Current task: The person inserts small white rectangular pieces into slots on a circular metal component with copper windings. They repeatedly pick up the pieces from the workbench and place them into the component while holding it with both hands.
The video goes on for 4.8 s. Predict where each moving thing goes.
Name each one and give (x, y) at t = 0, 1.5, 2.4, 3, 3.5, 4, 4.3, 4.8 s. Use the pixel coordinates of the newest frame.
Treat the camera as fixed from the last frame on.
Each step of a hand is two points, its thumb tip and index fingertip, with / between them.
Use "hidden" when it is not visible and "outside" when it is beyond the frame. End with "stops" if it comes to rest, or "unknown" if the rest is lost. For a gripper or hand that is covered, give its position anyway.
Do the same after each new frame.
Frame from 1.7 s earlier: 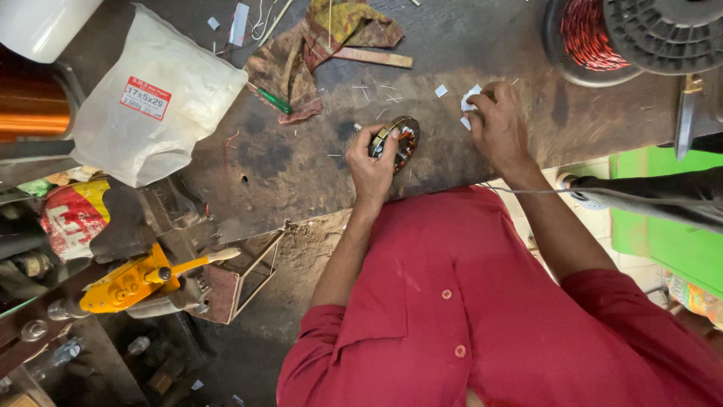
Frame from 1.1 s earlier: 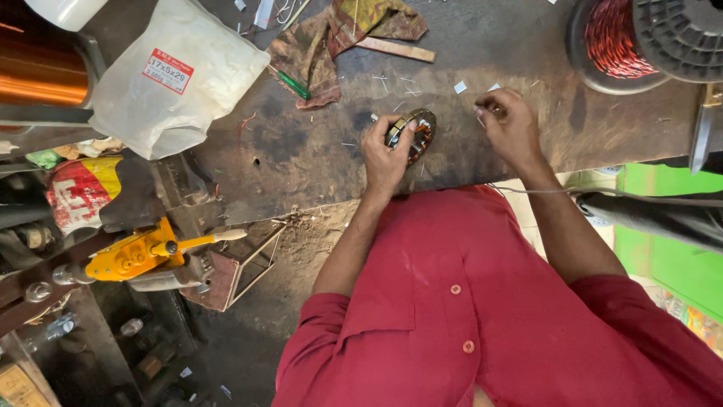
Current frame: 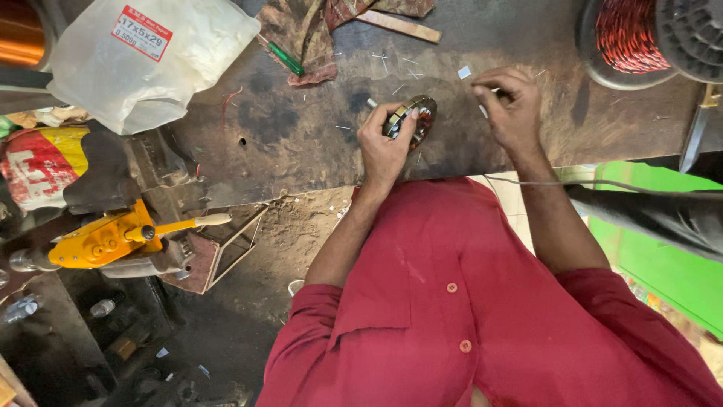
circular metal stator with copper windings: (411, 122) (408, 119) (423, 128) (423, 132) (419, 126) (409, 122) (409, 124) (418, 130)
small white rectangular piece: (495, 90) (416, 115) hidden hidden hidden hidden hidden hidden
small white rectangular piece: hidden hidden (538, 120) (527, 152) (439, 122) (417, 114) (415, 117) hidden
left hand: (413, 111)/(404, 107) (416, 122)/(403, 104) (422, 121)/(412, 112) (422, 120)/(413, 113) (424, 127)/(411, 113) (419, 122)/(406, 106) (423, 127)/(409, 111) (416, 123)/(408, 112)
right hand: (475, 91)/(474, 87) (422, 122)/(423, 117) (507, 181)/(535, 132) (537, 153)/(541, 143) (444, 129)/(445, 116) (424, 120)/(424, 115) (422, 123)/(423, 116) (519, 163)/(543, 117)

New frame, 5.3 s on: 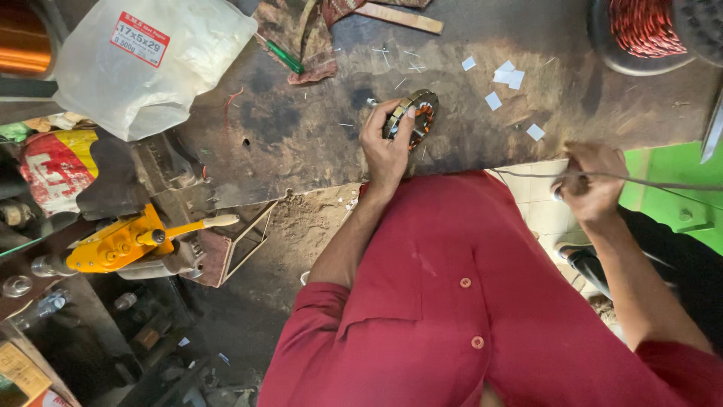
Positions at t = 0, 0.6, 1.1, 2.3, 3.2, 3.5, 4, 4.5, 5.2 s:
circular metal stator with copper windings: (412, 119) (400, 115) (397, 119) (405, 122) (403, 121) (404, 122) (411, 129) (411, 132) (414, 134)
small white rectangular piece: (485, 102) (410, 109) hidden hidden hidden hidden hidden hidden hidden
left hand: (411, 112)/(404, 102) (409, 116)/(393, 97) (404, 118)/(394, 97) (414, 120)/(396, 103) (415, 126)/(388, 98) (415, 129)/(388, 102) (412, 139)/(393, 112) (411, 141)/(394, 114) (413, 145)/(397, 115)
right hand: (573, 153)/(566, 141) (417, 116)/(416, 111) (407, 114)/(408, 110) (429, 196)/(435, 189) (435, 180)/(424, 168) (445, 178)/(437, 156) (442, 167)/(437, 153) (437, 169)/(429, 149) (435, 184)/(430, 169)

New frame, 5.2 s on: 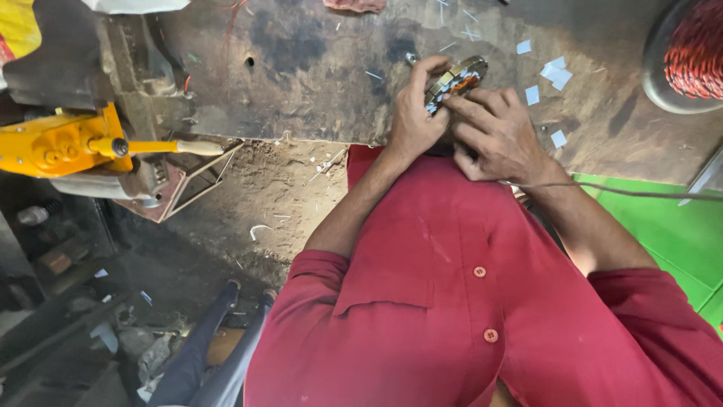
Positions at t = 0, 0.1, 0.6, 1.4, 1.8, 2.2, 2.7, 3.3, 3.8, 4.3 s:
circular metal stator with copper windings: (455, 86) (456, 85) (450, 88) (455, 97) (456, 96) (461, 96) (462, 93) (461, 92) (458, 98) (455, 101)
small white rectangular piece: (561, 79) (561, 79) (561, 79) (561, 79) (603, 123) (564, 105) (502, 76) (485, 82) hidden hidden
small white rectangular piece: hidden hidden hidden hidden (584, 76) (584, 76) (584, 76) (584, 76) (560, 76) (594, 126)
left hand: (446, 99)/(442, 58) (447, 98)/(442, 59) (454, 94)/(438, 69) (457, 93)/(447, 78) (458, 90)/(454, 75) (463, 89)/(460, 74) (466, 82)/(462, 73) (467, 96)/(467, 66) (468, 91)/(459, 78) (463, 92)/(453, 83)
right hand: (462, 147)/(462, 130) (462, 148)/(466, 129) (495, 115)/(505, 111) (562, 114)/(568, 102) (568, 175)/(593, 142) (577, 170)/(576, 169) (494, 87)/(499, 81) (481, 86)/(481, 85) (551, 88)/(552, 78) (551, 170)/(586, 139)

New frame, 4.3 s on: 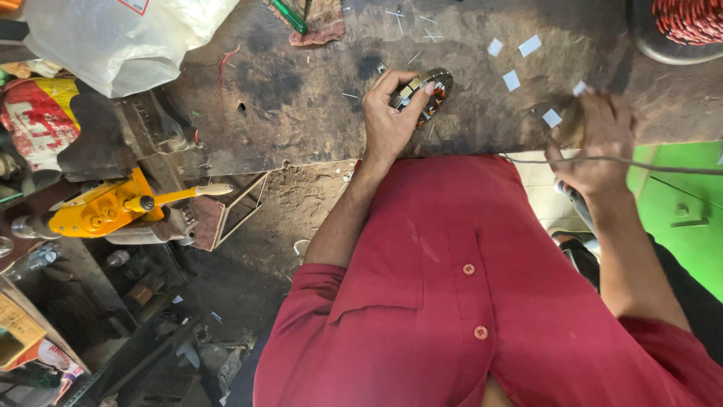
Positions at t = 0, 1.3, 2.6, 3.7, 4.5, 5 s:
small white rectangular piece: (530, 45) (530, 45) (460, 80) hidden hidden hidden
small white rectangular piece: (511, 80) (511, 80) hidden (497, 134) (429, 93) hidden
left hand: (428, 86)/(417, 79) (424, 91)/(416, 69) (432, 103)/(418, 68) (426, 96)/(420, 84) (424, 102)/(410, 82) (429, 105)/(418, 90)
right hand: (550, 142)/(580, 102) (428, 90)/(430, 85) (464, 92)/(468, 81) (496, 169)/(494, 144) (435, 104)/(436, 97) (463, 107)/(463, 95)

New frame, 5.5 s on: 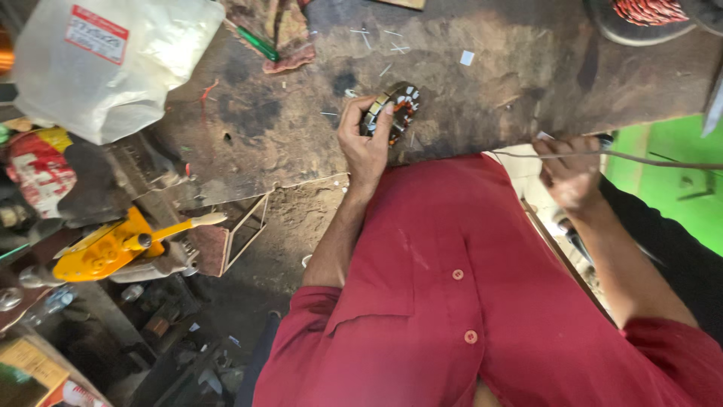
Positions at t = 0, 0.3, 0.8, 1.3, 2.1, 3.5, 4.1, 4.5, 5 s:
circular metal stator with copper windings: (392, 112) (407, 132) (330, 135) (316, 129) (341, 115) outside outside outside (699, 374)
small white rectangular piece: (544, 137) (547, 92) (378, 108) (373, 107) hidden hidden hidden hidden hidden
left hand: (389, 107)/(381, 102) (388, 105)/(382, 99) (385, 115)/(364, 97) (381, 121)/(365, 97) (378, 122)/(368, 110) (461, 188)/(462, 172) (527, 228)/(527, 215) (545, 292)/(560, 279) (507, 238)/(513, 224)
right hand: (534, 166)/(531, 153) (547, 90)/(555, 79) (388, 113)/(388, 108) (382, 109)/(384, 107) (397, 136)/(405, 86) (547, 201)/(453, 108) (504, 221)/(527, 202) (522, 271)/(536, 268) (554, 290)/(556, 291)

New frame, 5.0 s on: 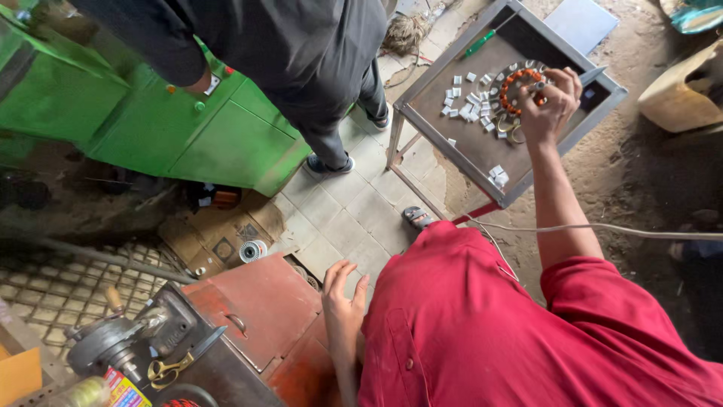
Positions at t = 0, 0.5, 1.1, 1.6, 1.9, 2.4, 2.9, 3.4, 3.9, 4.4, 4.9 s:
circular metal stator with copper windings: (525, 90) (500, 65) (436, 103) stops
small cluster of folded white pieces: (498, 175) (498, 175) (498, 175) (416, 206) (401, 205) (410, 206) (396, 180) hidden hidden hidden hidden
handful of folded white pieces: (474, 107) (474, 107) (474, 107) (474, 107) (474, 107) (474, 107) (474, 107) (393, 142) (378, 137) (448, 131) (478, 153)
left hand: (365, 274)/(353, 263) (352, 265)/(342, 255) (348, 278)/(334, 265) (333, 265)/(319, 252) (334, 254)/(320, 239) (335, 257)/(322, 244) (319, 268)/(312, 267) (302, 301)/(300, 297) (304, 303)/(304, 301) (302, 308)/(301, 305) (283, 300)/(278, 296)
right hand: (526, 85)/(529, 81) (510, 75)/(527, 57) (424, 149)/(452, 117) (461, 192)/(453, 171) (449, 186)/(438, 175) (455, 185)/(448, 179) (436, 149)/(435, 121) (396, 145)/(404, 116) (392, 118)/(402, 116) (468, 88)/(462, 99) (511, 91)/(502, 110)

